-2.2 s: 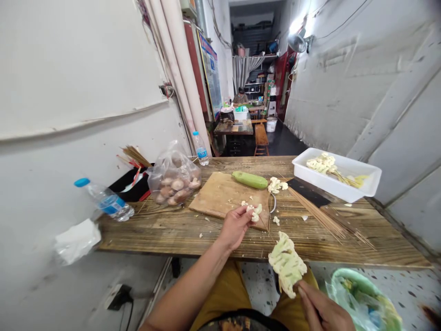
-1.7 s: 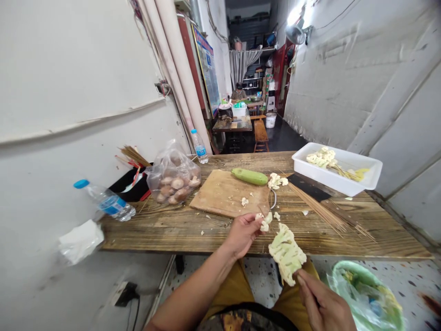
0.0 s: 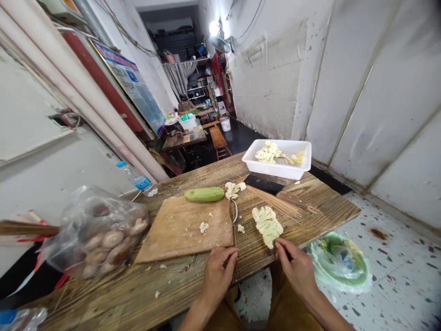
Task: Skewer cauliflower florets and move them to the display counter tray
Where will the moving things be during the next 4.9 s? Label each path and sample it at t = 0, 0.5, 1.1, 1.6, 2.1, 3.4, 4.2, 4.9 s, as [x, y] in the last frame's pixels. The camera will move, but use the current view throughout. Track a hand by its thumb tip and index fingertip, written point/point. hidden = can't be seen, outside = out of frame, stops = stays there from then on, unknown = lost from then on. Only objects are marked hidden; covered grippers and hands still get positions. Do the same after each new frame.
skewer loaded with cauliflower florets: [267, 226] [267, 224] [264, 221] [263, 223] [270, 197] [255, 163] [217, 272] [218, 273]
right hand: [279, 246]/[274, 241] [280, 244]/[275, 239] [276, 241]/[273, 236] [277, 245]/[271, 230] [285, 212]/[282, 200] [264, 173]/[265, 173] [228, 300]/[229, 309] [228, 300]/[231, 314]

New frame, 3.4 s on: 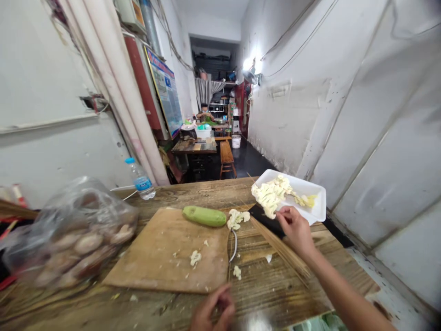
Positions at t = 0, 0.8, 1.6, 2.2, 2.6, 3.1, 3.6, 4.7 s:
skewer loaded with cauliflower florets: [269, 198] outside outside outside outside outside outside outside
right hand: [278, 212]/[278, 212] outside outside outside outside outside outside outside

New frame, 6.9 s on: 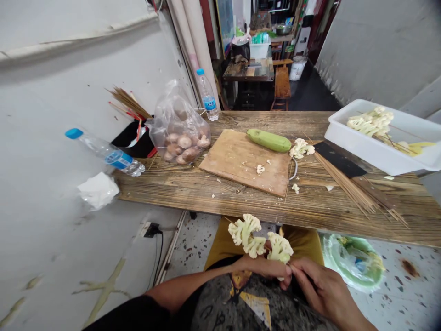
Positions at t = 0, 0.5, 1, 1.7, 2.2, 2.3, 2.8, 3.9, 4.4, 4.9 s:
skewer loaded with cauliflower florets: [260, 241] [259, 244] [272, 233] [270, 247] [267, 235] [264, 238] [263, 239] [280, 226] stops
left hand: [295, 278]/[284, 288] [288, 272]/[280, 285] [277, 259]/[283, 239] [279, 247]/[279, 237] [282, 252]/[282, 241] [286, 256]/[284, 249] [286, 258]/[287, 262] [278, 230]/[267, 188] [278, 219]/[265, 185] [285, 228]/[260, 178]
right hand: [294, 270]/[288, 281] [302, 281]/[296, 286] [310, 266]/[302, 266] [314, 281]/[306, 277] [308, 270]/[299, 266] [307, 271]/[299, 267] [305, 277]/[295, 274] [311, 258]/[303, 254] [295, 246]/[286, 241] [288, 246]/[288, 222]

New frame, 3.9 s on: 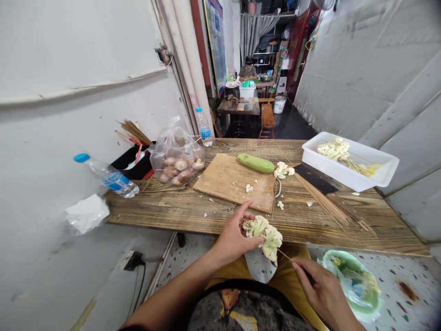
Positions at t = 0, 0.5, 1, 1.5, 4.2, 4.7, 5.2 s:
skewer loaded with cauliflower florets: [265, 236] [266, 236] [265, 237] [268, 239] [333, 153] stops
left hand: [263, 241]/[253, 204] [264, 231]/[252, 201] [268, 237]/[247, 194] [271, 243]/[256, 201] unknown
right hand: [294, 267]/[288, 264] [280, 256]/[272, 253] [272, 255]/[273, 234] [271, 248]/[276, 239] [355, 167]/[351, 170] [326, 190]/[327, 195] [327, 199]/[327, 206]

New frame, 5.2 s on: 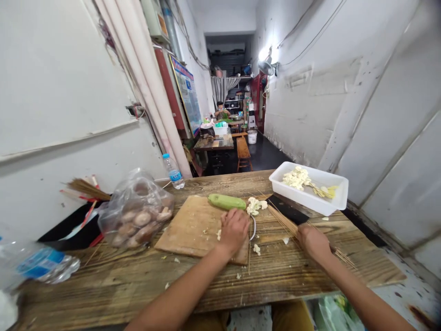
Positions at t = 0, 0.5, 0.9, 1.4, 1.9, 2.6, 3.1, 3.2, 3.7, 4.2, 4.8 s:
thin bamboo skewer: hidden [304, 237] [261, 270] [244, 277] [248, 284] [244, 279] [243, 279] [243, 280] [250, 293] [258, 304] [263, 307]
fan-shaped cauliflower floret: hidden [256, 198] [244, 233] [225, 244] [228, 249] [237, 257] [237, 259] [237, 260] [240, 268] [258, 289] [254, 276]
left hand: [248, 222]/[249, 221] [254, 201]/[253, 202] [240, 238]/[238, 239] [222, 252]/[219, 253] [225, 256]/[222, 260] [232, 263]/[231, 265] [233, 266]/[229, 269] [233, 267]/[229, 269] [235, 280]/[234, 277] [251, 303]/[250, 297] [251, 297]/[248, 292]
right hand: [300, 231]/[302, 239] [315, 274]/[309, 272] [282, 305]/[270, 280] [262, 316]/[251, 291] [260, 316]/[252, 291] [255, 311]/[247, 284] [255, 311]/[247, 285] [256, 312]/[248, 285] [259, 319]/[251, 304] [259, 314]/[254, 314] outside

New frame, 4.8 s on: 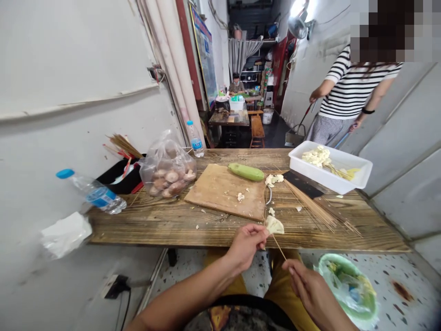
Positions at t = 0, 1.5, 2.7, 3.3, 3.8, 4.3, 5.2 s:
thin bamboo skewer: [279, 247] hidden [314, 244] [286, 244] [283, 244] [286, 247] [289, 250]
fan-shaped cauliflower floret: [274, 225] [295, 247] [312, 237] [282, 237] [280, 237] [283, 240] [286, 244]
slim cauliflower floret: [270, 181] [270, 181] [281, 199] [259, 216] [258, 220] [261, 220] [261, 221]
left hand: [274, 236]/[269, 235] [299, 254]/[291, 263] [280, 194]/[281, 195] [262, 221]/[261, 212] [262, 218]/[259, 218] [263, 218]/[262, 218] [264, 219]/[263, 219]

